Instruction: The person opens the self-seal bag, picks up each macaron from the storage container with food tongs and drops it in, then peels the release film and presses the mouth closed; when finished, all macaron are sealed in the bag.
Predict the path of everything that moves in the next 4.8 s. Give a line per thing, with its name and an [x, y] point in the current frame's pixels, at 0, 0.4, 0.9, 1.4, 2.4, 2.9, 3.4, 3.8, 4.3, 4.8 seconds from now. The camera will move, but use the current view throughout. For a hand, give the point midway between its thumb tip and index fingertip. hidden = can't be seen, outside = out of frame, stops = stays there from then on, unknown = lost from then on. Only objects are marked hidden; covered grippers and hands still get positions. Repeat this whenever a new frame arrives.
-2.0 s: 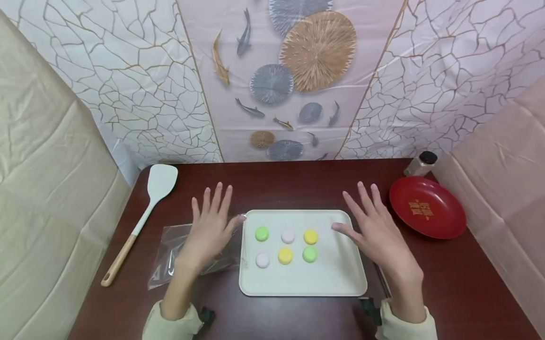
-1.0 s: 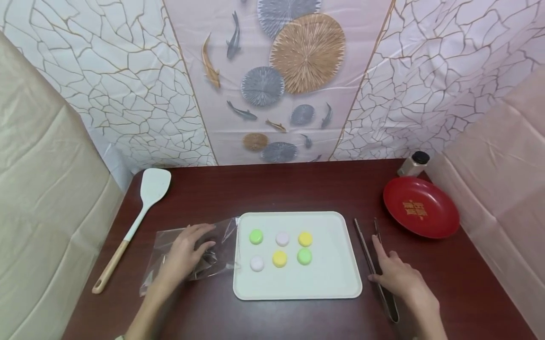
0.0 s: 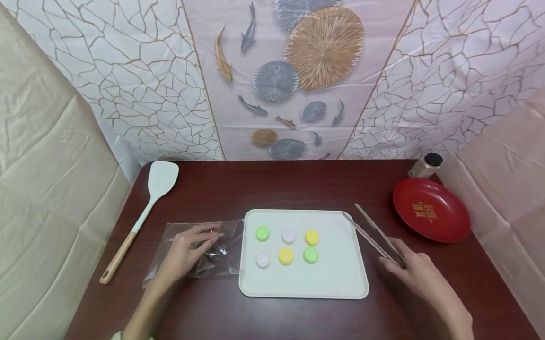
metal food tongs: [383, 246] [356, 252] [348, 254] [312, 246] [241, 248] [221, 247] [221, 248] [242, 247] [299, 247] [347, 265]
yellow macaron: [312, 237] [312, 237] [311, 237] [273, 230] hidden hidden [182, 235] stops
right hand: [386, 250] [368, 261] [360, 261] [325, 251] [252, 249] [235, 247] [231, 252] [255, 248] [314, 254] [360, 273]

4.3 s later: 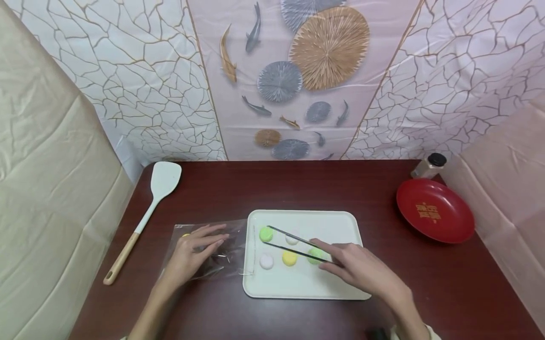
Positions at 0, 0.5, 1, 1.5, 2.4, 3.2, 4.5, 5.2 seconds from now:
metal food tongs: [305, 248] [352, 266] [354, 269] [315, 259] [267, 255] [235, 255] [303, 248] [333, 250]
green macaron: [315, 255] [315, 255] [315, 254] [272, 247] [223, 252] hidden hidden hidden
right hand: [319, 254] [364, 274] [367, 277] [327, 263] [277, 258] [240, 259] [315, 251] [343, 255]

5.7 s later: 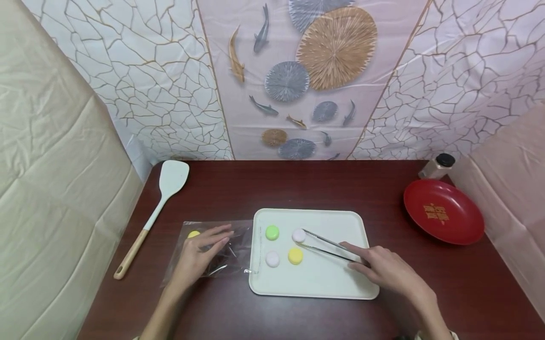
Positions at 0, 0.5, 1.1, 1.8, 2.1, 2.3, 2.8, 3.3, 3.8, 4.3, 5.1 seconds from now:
metal food tongs: [338, 251] [318, 256] [275, 257] [251, 246] [248, 247] [250, 248] [301, 259] [337, 263] [336, 264] [326, 262] [260, 257]
pale pink macaron: [298, 235] [277, 243] [234, 248] hidden hidden hidden hidden hidden hidden hidden hidden
yellow macaron: [295, 256] [295, 256] [295, 256] [295, 256] [295, 256] [295, 256] [295, 256] [295, 256] [294, 254] [284, 252] [217, 258]
right hand: [348, 256] [331, 260] [287, 259] [259, 246] [256, 246] [257, 247] [313, 261] [347, 268] [345, 268] [337, 266] [265, 258]

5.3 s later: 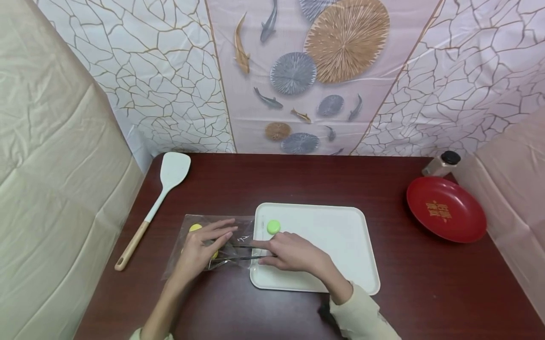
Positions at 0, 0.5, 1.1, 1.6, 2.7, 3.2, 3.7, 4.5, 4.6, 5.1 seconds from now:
metal food tongs: [254, 252] [252, 253] [297, 240] [312, 238] [292, 241] [268, 241] [264, 242] [315, 260] stops
green macaron: [273, 227] [273, 227] [273, 227] [273, 227] [253, 232] [232, 232] stops
right hand: [260, 253] [260, 253] [308, 243] [321, 241] [305, 244] [276, 242] [274, 242] [326, 263] stops

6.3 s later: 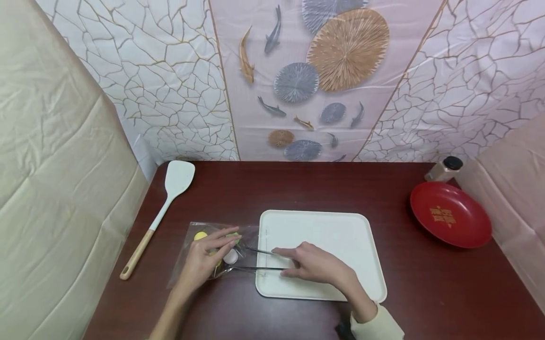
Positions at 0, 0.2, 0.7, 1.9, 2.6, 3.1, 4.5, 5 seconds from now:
clear self-seal plastic bag: [219, 253] [220, 254] [221, 254] [221, 257] [220, 256] [220, 257] [223, 244] [223, 242]
metal food tongs: [272, 261] [291, 259] [413, 253] [409, 269] stops
green macaron: hidden hidden hidden [191, 261] hidden hidden [200, 264] [206, 262]
green macaron: [233, 238] [233, 238] [233, 238] [233, 238] [233, 238] [233, 238] [227, 234] [217, 232]
left hand: [243, 241] [244, 241] [246, 237] [261, 234] [257, 235] [255, 234] [242, 219] [225, 213]
right hand: [282, 262] [304, 261] [418, 264] [252, 307] [241, 284] [243, 283] [247, 253] [251, 252]

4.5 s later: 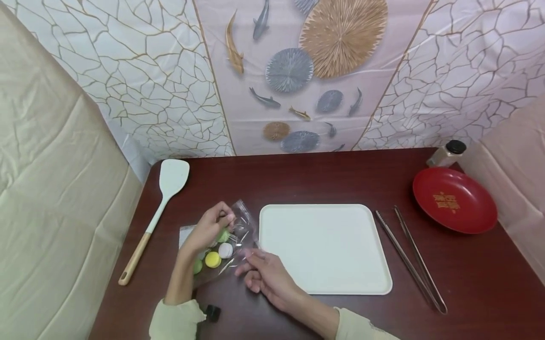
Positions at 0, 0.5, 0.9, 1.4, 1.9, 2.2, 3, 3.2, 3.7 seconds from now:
yellow macaron: hidden hidden hidden [203, 262] [215, 262] stops
green macaron: [198, 266] [204, 265] [212, 265] [219, 260] [229, 254] [228, 251] [227, 249] [227, 249] hidden
pale pink macaron: hidden hidden hidden [203, 255] [214, 251] [214, 249] [212, 248] [212, 247] hidden
yellow macaron: [213, 259] [217, 256] [224, 257] [227, 250] [238, 254] [238, 249] [237, 249] [237, 249] hidden
green macaron: [223, 235] [212, 234] [217, 243] [203, 242] [207, 257] stops
pale pink macaron: [226, 250] [224, 247] [235, 263] [242, 249] [251, 245] [250, 241] [248, 246] [248, 247] hidden
left hand: [239, 217] [221, 212] [226, 222] [204, 221] [197, 221] stops
right hand: [246, 253] [249, 251] [246, 245] [254, 230] [260, 223] [261, 215] [261, 215] [248, 206] [195, 221]

